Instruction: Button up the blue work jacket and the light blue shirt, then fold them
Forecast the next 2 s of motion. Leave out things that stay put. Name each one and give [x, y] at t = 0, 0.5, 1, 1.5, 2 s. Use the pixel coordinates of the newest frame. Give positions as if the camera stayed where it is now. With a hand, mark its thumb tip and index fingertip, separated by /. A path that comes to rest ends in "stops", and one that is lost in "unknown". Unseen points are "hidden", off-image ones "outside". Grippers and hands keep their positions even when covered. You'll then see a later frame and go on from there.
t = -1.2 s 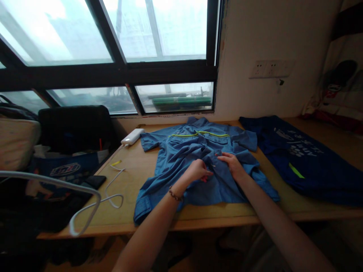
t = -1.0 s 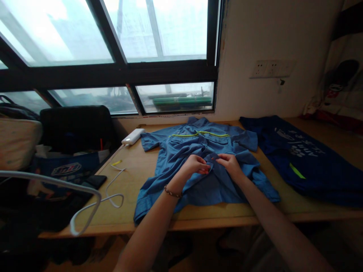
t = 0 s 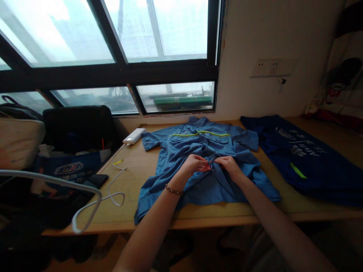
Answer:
right hand: [216, 160]/[213, 164] [215, 159]/[212, 164] [210, 166]/[210, 167] [209, 166]/[211, 162] [208, 166]/[207, 158]

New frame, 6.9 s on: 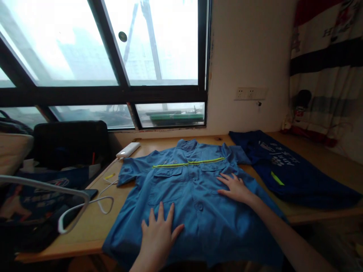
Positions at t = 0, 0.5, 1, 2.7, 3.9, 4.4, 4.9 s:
light blue work shirt with neon stripe: [198, 196] [196, 195] [194, 195] [198, 191] [198, 192] [197, 189] [196, 187]
left hand: [179, 223]/[172, 205] [195, 165]/[192, 158] unknown
right hand: [219, 186]/[219, 176] [238, 158]/[246, 156] [235, 147]/[234, 144] [211, 165]/[213, 158] [211, 164]/[214, 163] [223, 148]/[225, 149] [221, 142]/[222, 138]

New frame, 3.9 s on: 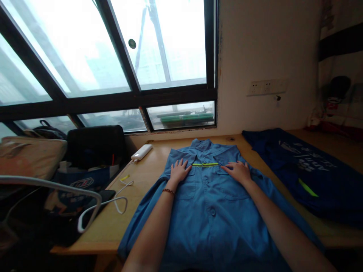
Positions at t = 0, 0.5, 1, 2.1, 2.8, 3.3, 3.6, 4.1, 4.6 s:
light blue work shirt with neon stripe: [210, 196] [209, 191] [208, 188] [214, 202] [210, 185] [210, 191] [210, 195] [212, 199] [213, 203]
left hand: [192, 167]/[189, 162] [175, 149]/[174, 149] [176, 145]/[175, 143] [172, 196]/[172, 195] [167, 177]/[166, 177] [158, 204]/[157, 202] [153, 225]/[155, 220] [151, 220]/[139, 220] [146, 221]/[141, 222]
right hand: [224, 168]/[226, 167] [236, 150]/[238, 151] [234, 143]/[235, 139] [262, 193]/[255, 191] [258, 171]/[255, 171] [271, 198]/[276, 201] [279, 202]/[280, 205] [283, 211]/[291, 199] [303, 224]/[299, 210]

